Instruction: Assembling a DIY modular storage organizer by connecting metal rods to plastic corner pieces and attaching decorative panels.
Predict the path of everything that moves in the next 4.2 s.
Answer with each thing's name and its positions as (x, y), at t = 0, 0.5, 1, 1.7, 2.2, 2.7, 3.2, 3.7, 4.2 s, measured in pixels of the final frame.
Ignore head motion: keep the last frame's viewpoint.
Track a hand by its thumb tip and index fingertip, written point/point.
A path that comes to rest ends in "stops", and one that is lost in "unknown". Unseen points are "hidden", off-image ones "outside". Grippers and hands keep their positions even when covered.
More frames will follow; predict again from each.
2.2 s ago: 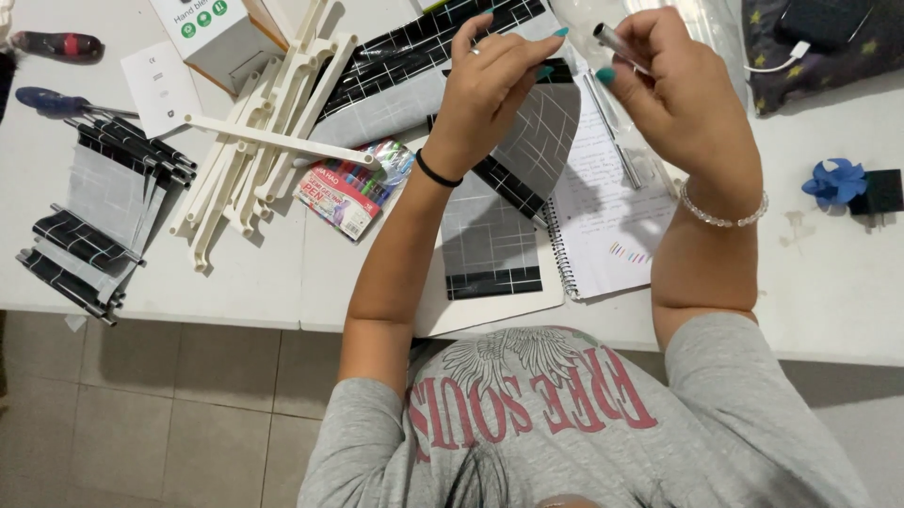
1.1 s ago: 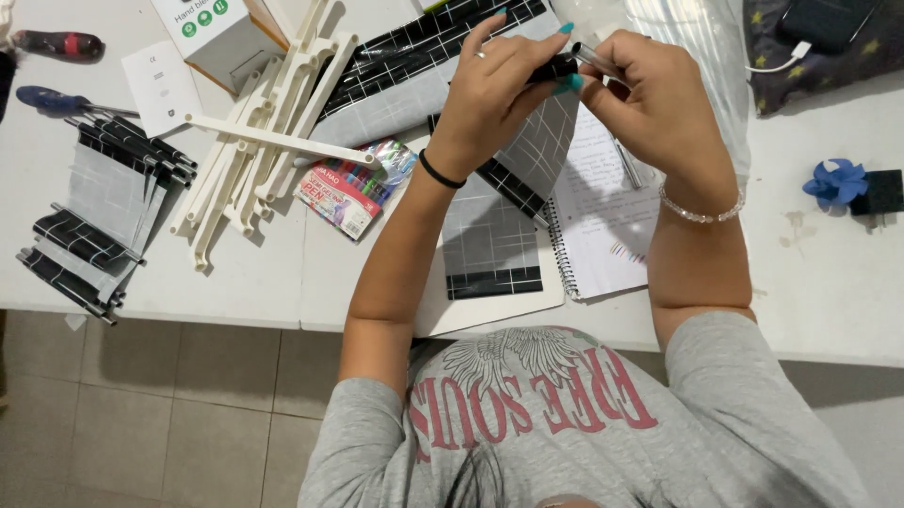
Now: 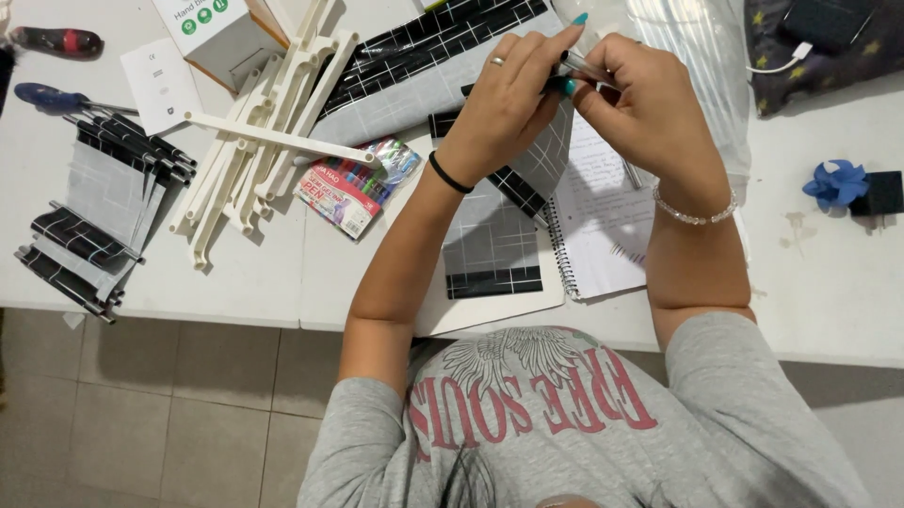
grey and black grid fabric panel: (530, 152) (533, 144) (533, 143) (536, 141) (539, 146) (528, 142) (532, 146) (524, 143) (455, 94)
silver metal rod: (593, 71) (598, 64) (598, 64) (607, 59) (666, 47) (579, 64) (512, 77) (496, 69) hidden
left hand: (552, 81)/(577, 32) (557, 70)/(560, 49) (556, 70)/(556, 57) (555, 69)/(558, 59) (564, 74)/(561, 62) (544, 51)/(543, 51) (547, 57)/(558, 58) (535, 46)/(548, 53) (371, 65)/(365, 66)
right hand: (579, 88)/(595, 93) (587, 82)/(603, 90) (588, 83)/(601, 88) (616, 57)/(617, 54) (586, 47)/(589, 55) unknown

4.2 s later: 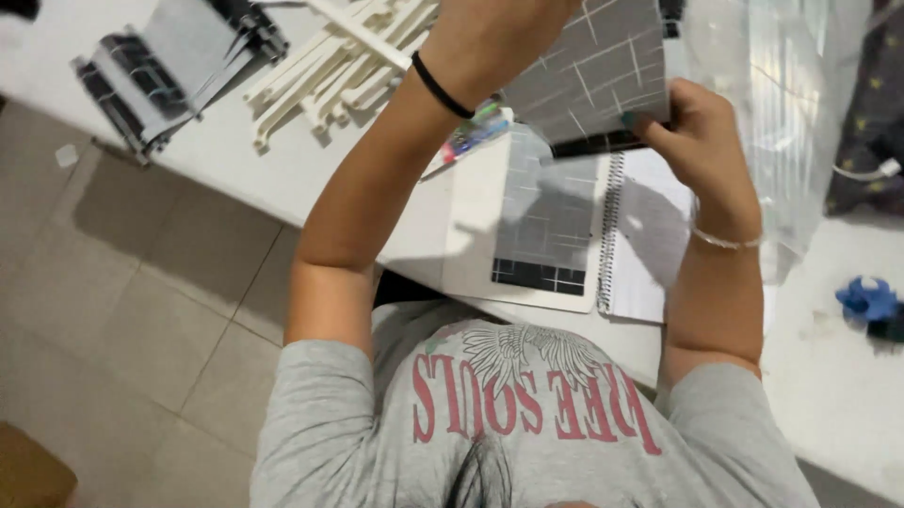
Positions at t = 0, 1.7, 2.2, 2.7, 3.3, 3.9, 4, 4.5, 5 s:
grey and black grid fabric panel: (593, 73) (201, 35) (208, 56) (179, 61) stops
silver metal rod: hidden (121, 85) (138, 106) hidden hidden hidden hidden hidden hidden
grey and black grid fabric panel: (545, 214) (545, 214) (545, 214) (545, 214) (545, 214) (562, 228) (563, 222) (546, 213) (544, 211)
silver metal rod: hidden hidden hidden hidden hidden hidden hidden (722, 136) (643, 159)
silver metal rod: hidden hidden hidden hidden hidden hidden hidden (734, 141) (666, 156)
left hand: (547, 8)/(549, 5) (99, 63)/(104, 69) (121, 73)/(83, 69) (386, 56)/(353, 36) (557, 148)/(545, 117) (544, 144)/(569, 143) (540, 140)/(565, 140) (526, 140)/(561, 134) (563, 137)/(577, 136)
right hand: (631, 117)/(638, 111) outside unknown

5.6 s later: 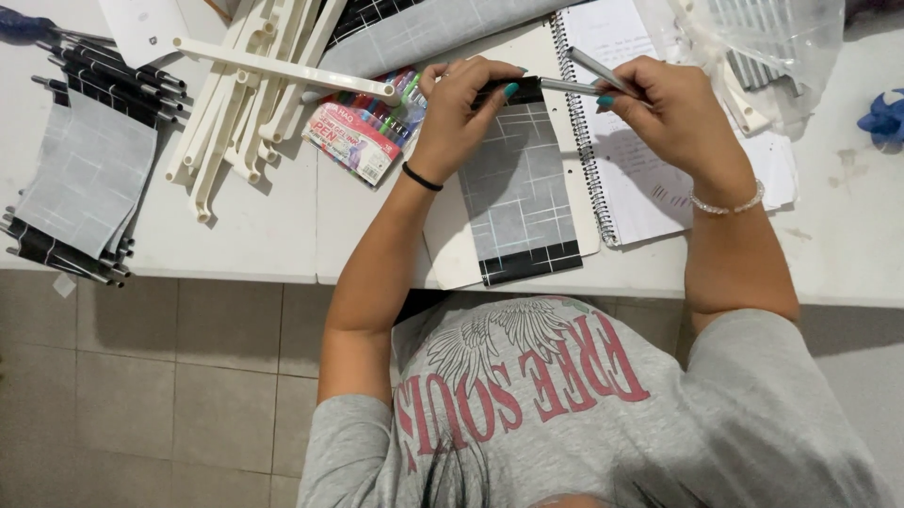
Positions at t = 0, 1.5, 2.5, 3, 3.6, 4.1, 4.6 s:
grey and black grid fabric panel: (517, 183) (515, 197) (499, 206) (504, 205) (522, 182) (499, 153) (480, 115)
silver metal rod: (582, 89) (576, 106) (553, 99) (481, 124) (515, 89) (503, 73) (503, 73)
silver metal rod: (610, 75) (573, 95) (600, 71) (561, 93) (601, 50) (643, 33) (622, 55)
left hand: (503, 92)/(521, 76) (523, 101)/(527, 95) (530, 101)/(530, 104) (537, 97)/(544, 108) (497, 82)/(522, 74) (569, 261)/(563, 218) (553, 138)/(540, 89)
right hand: (612, 98)/(603, 90) (598, 85)/(600, 89) (608, 90)/(588, 83) (560, 113)/(538, 90) (585, 82)/(570, 66) (645, 43)/(645, 25) (638, 66)/(635, 60)

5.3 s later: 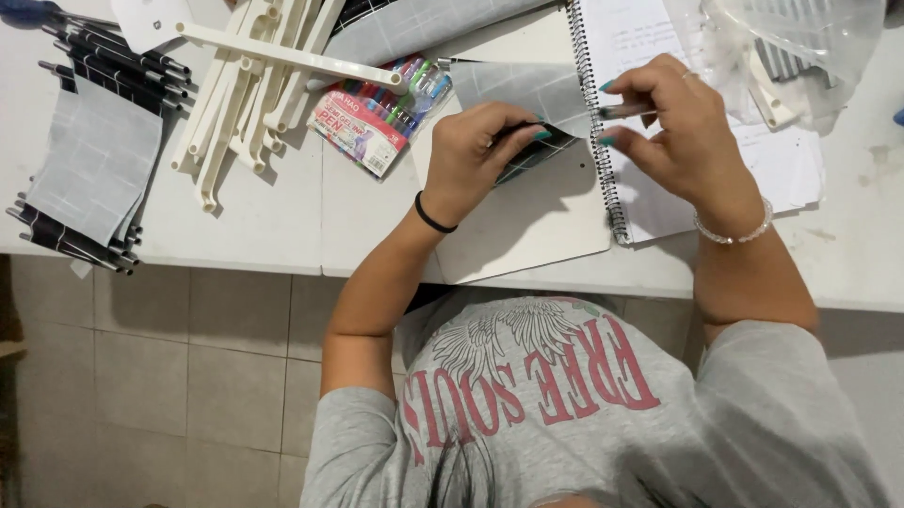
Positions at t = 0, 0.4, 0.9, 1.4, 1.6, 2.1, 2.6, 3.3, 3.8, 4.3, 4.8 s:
grey and black grid fabric panel: (525, 107) (528, 83) (525, 80) (526, 79) (524, 80) (526, 79) (526, 81) (523, 79) stops
silver metal rod: (630, 110) (600, 118) (606, 111) (604, 113) (608, 108) (607, 110) (632, 91) (602, 105) (598, 108) (596, 111) (589, 119)
left hand: (540, 131)/(533, 126) (542, 132)/(550, 129) (536, 131)/(541, 130) (536, 133)/(539, 133) (535, 133)/(540, 131) (537, 133)/(542, 126) (536, 129)/(546, 101) (534, 128)/(537, 126) stops
right hand: (600, 129)/(616, 90) (602, 134)/(594, 109) (620, 103)/(635, 97) (617, 103)/(631, 98) (620, 102)/(636, 91) (621, 99)/(638, 95) (649, 88)/(646, 86) (625, 88)/(631, 93) (617, 97)/(624, 99) (617, 105)/(621, 100) (611, 111)/(609, 106)

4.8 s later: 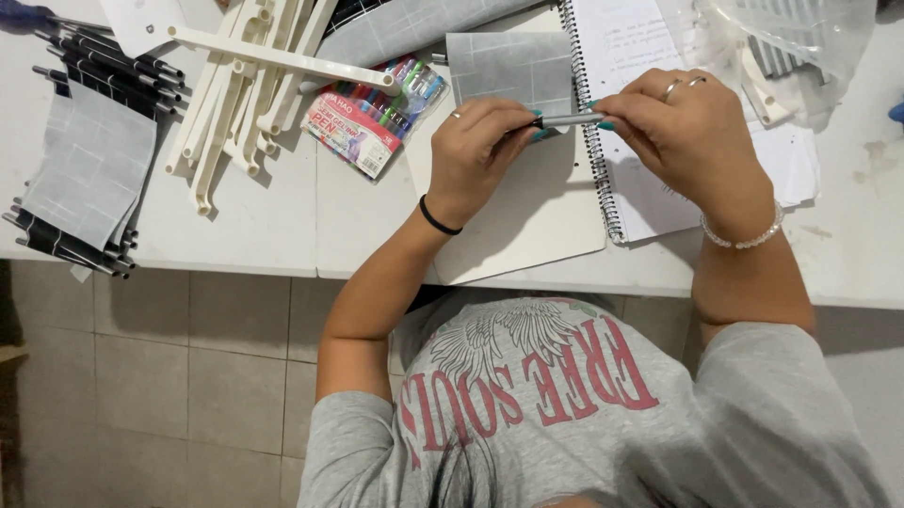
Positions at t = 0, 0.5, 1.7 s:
silver metal rod: (582, 119) (578, 118) (566, 130)
left hand: (535, 127)/(532, 121) (537, 131)/(534, 119) (558, 138)/(541, 131)
right hand: (604, 110)/(602, 105) (596, 100)/(601, 104) (621, 117)/(592, 66)

